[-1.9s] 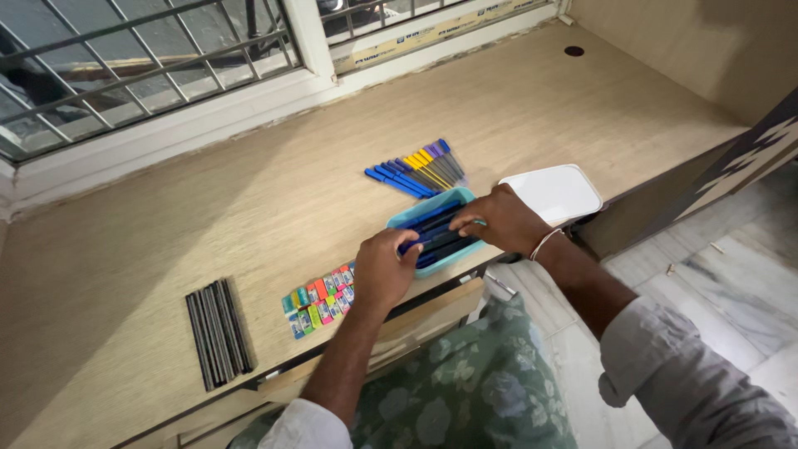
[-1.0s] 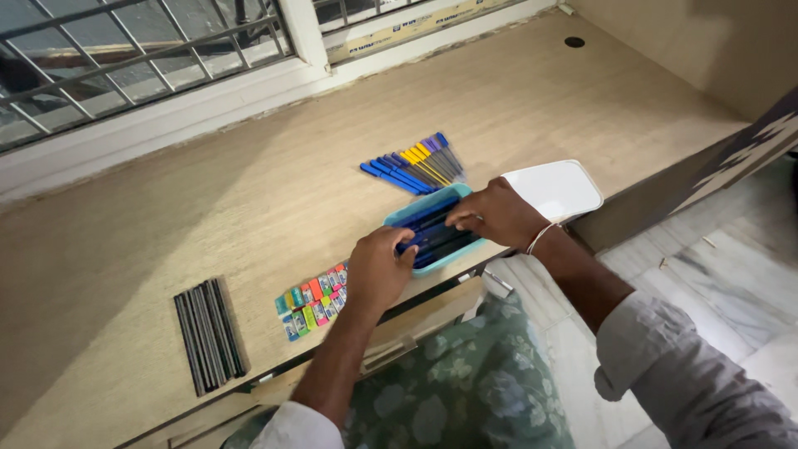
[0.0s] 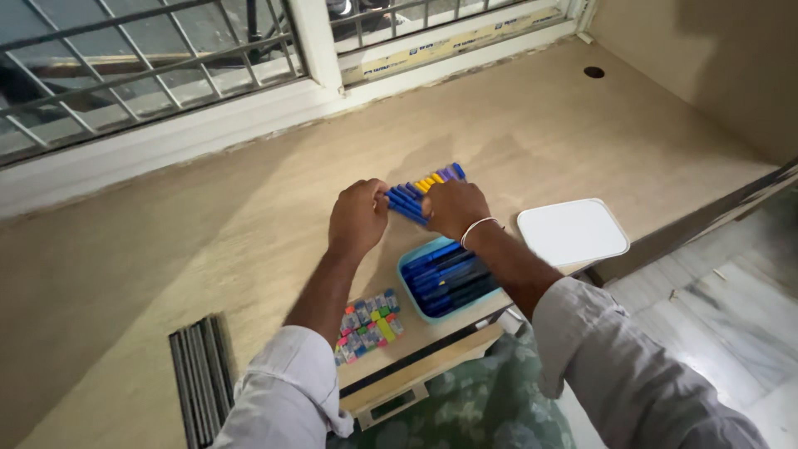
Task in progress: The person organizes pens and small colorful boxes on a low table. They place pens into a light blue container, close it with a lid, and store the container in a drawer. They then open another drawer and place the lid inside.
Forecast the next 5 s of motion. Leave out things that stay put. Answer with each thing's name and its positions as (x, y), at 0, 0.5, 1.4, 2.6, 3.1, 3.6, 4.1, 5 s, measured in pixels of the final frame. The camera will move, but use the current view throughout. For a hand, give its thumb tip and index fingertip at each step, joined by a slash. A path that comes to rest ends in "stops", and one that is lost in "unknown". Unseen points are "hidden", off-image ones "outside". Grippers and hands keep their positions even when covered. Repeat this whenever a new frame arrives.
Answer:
blue pen: (405, 211) (409, 212) (409, 215) (436, 253) (457, 281) (462, 295) hidden hidden
left hand: (387, 198)/(387, 190) (383, 204)/(379, 187) (382, 211)/(381, 194) (394, 261)/(387, 251) (428, 298)/(415, 290) (430, 306)/(420, 296) (413, 270)/(407, 262) (386, 203)/(387, 190)
right hand: (430, 222)/(429, 217) (447, 228)/(432, 220) (442, 234)/(427, 223) (485, 251)/(472, 241) (495, 263)/(488, 266) (503, 269)/(494, 271) (482, 249)/(472, 244) (445, 224)/(442, 219)

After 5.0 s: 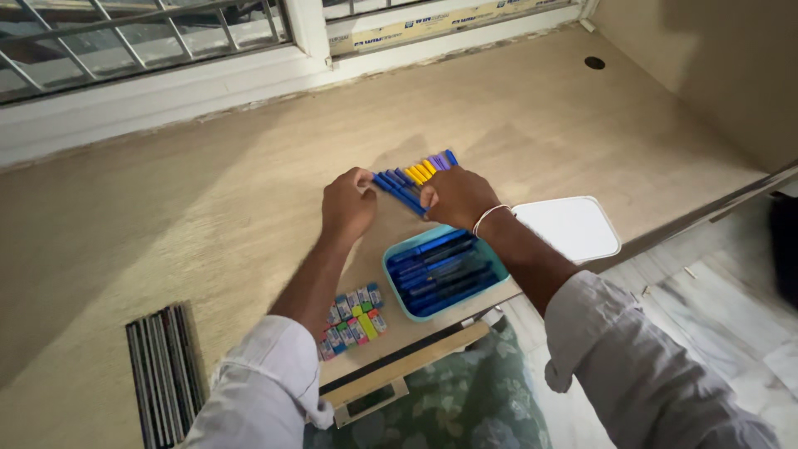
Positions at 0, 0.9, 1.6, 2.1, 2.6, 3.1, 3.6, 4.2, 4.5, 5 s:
blue pen: (400, 196) (400, 200) (398, 204) (404, 223) (425, 249) (440, 278) (445, 292) (447, 297) hidden hidden
left hand: (369, 190)/(370, 176) (370, 189)/(371, 172) (362, 200)/(360, 178) (365, 222)/(358, 197) (379, 260)/(371, 231) (409, 315)/(398, 278) (419, 325)/(404, 286) (421, 311)/(408, 277) (411, 266)/(400, 238) (389, 214)/(391, 197)
right hand: (431, 216)/(427, 210) (437, 219)/(424, 208) (442, 210)/(432, 210) (451, 231)/(442, 224) (476, 239)/(465, 238) (491, 253)/(479, 253) (488, 259)/(476, 261) (480, 261)/(471, 256) (457, 228)/(457, 218) (433, 211)/(430, 208)

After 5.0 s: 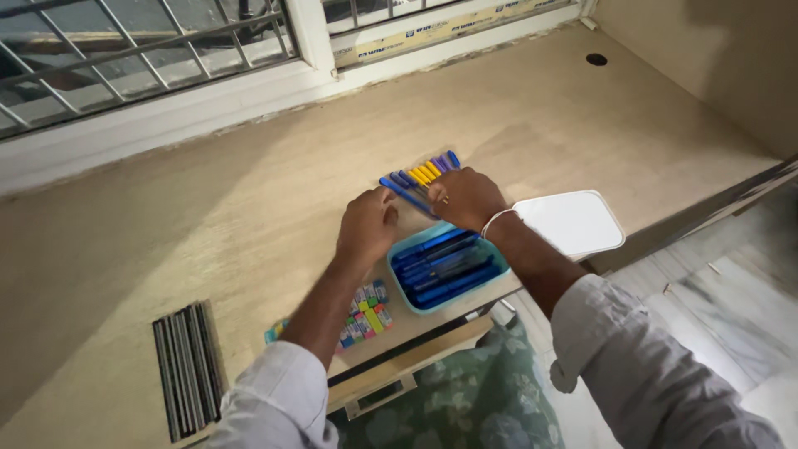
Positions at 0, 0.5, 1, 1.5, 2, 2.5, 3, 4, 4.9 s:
blue pen: (408, 197) (402, 189) (404, 210) (398, 206) (420, 234) (441, 254) (443, 255) hidden hidden
left hand: (394, 209)/(396, 193) (392, 224)/(385, 189) (375, 217)/(385, 204) (379, 218)/(383, 207) (393, 247)/(399, 236) (420, 261)/(421, 253) (418, 267)/(423, 256) (404, 226)/(412, 211) (403, 222)/(416, 183)
right hand: (436, 205)/(434, 202) (421, 202)/(417, 198) (421, 205)/(414, 205) (418, 203)/(410, 199) (442, 225)/(431, 222) (460, 248)/(450, 243) (463, 248)/(456, 242) (431, 197)/(433, 193) (436, 201)/(431, 201)

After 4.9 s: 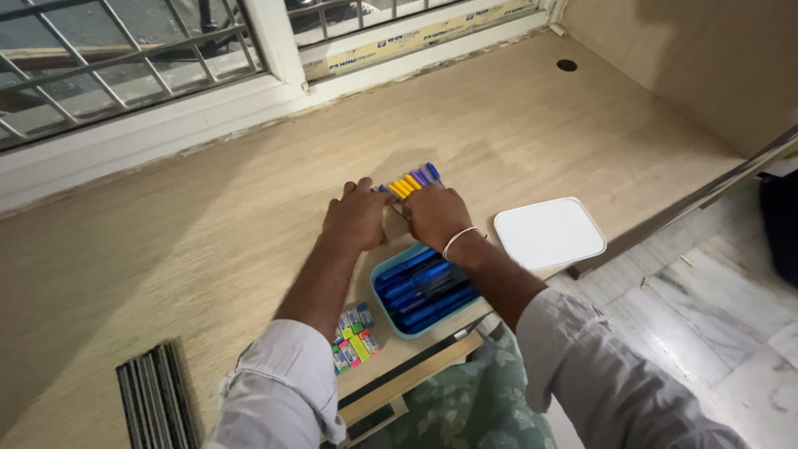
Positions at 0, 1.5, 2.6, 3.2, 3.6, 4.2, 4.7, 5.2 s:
grey pen with blue cap: (395, 206) (393, 247) hidden hidden hidden hidden hidden hidden
grey pen with blue cap: (397, 201) (397, 201) (397, 201) (397, 201) (403, 209) (400, 220) (394, 232) (382, 234)
left hand: (382, 245)/(394, 203) (375, 257)/(379, 248) (386, 267)/(387, 258) (384, 258)/(384, 210) (382, 238)/(394, 201) (384, 255)/(383, 204) (370, 246)/(364, 237) (360, 250)/(353, 244)
right hand: (415, 221)/(411, 220) (420, 241)/(415, 240) (448, 230)/(438, 228) (427, 212)/(428, 214) (428, 221)/(422, 221) (420, 215)/(421, 218) (418, 217)/(409, 225) (413, 224)/(409, 228)

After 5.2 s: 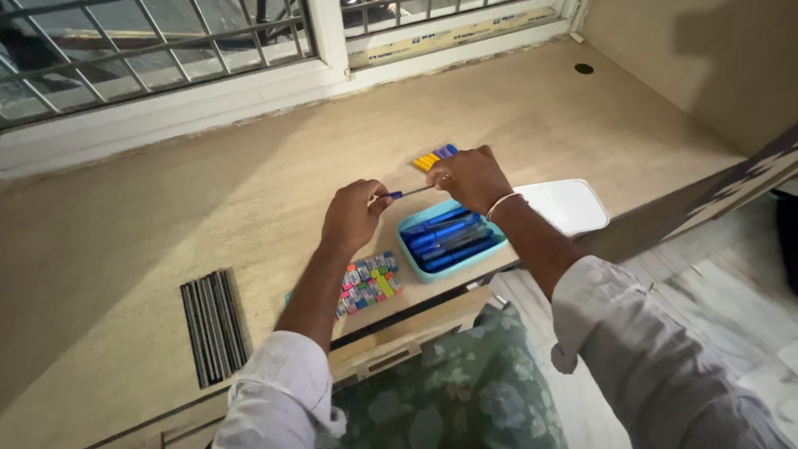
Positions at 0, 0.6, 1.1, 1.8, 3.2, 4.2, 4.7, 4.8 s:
grey pen with blue cap: (409, 192) (435, 213) (446, 236) hidden hidden hidden hidden hidden
yellow-capped pen: (423, 166) (423, 166) (423, 166) (423, 166) (443, 175) (437, 170) (435, 186) (437, 189)
left hand: (391, 199)/(385, 195) (414, 203)/(409, 203) (431, 236)/(424, 236) (423, 213)/(424, 209) (417, 172)/(417, 151) (409, 169)/(405, 150) (408, 184)/(404, 163) (408, 187)/(405, 166)
right hand: (438, 182)/(434, 186) (455, 220)/(448, 210) (473, 232)/(466, 224) (470, 173)/(460, 176) (475, 195)/(472, 183) (470, 177)/(465, 173) (471, 201)/(470, 190) (473, 204)/(471, 193)

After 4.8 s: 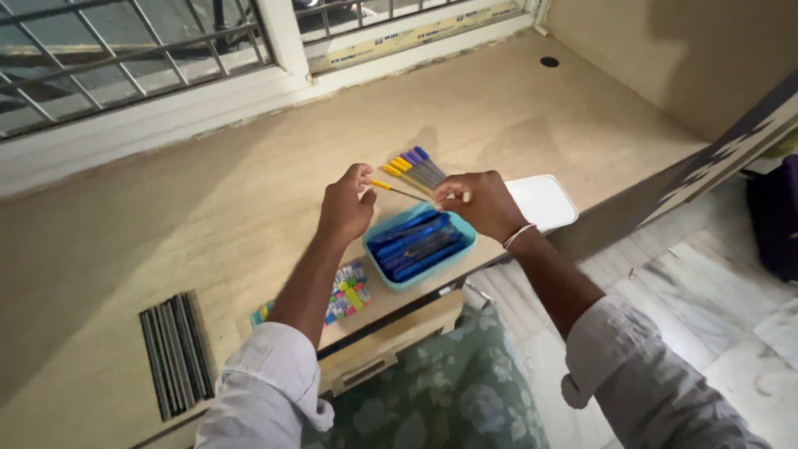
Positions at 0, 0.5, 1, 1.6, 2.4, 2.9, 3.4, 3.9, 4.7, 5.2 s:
yellow-capped pen: (401, 192) (403, 221) (412, 233) (413, 247) stops
yellow-capped pen: (408, 180) (408, 180) (408, 180) (408, 180) (408, 180) (410, 183) (408, 182) (409, 174) (401, 180) (403, 212)
left hand: (374, 191)/(369, 169) (364, 233)/(356, 207) (385, 271)/(377, 241) (379, 269)/(375, 242) (383, 176)/(381, 163) (389, 180)/(387, 157) (385, 182)/(383, 159) (376, 177)/(376, 155) (361, 187)/(355, 176) (366, 233)/(365, 226)
right hand: (438, 206)/(436, 195) (444, 221)/(442, 212) (451, 218)/(447, 211) (454, 218)/(451, 213) (444, 195)/(447, 183) (437, 196)/(438, 190) (443, 197)/(440, 197) (444, 180)/(440, 176) (444, 173)/(444, 165) (445, 185)/(446, 178)

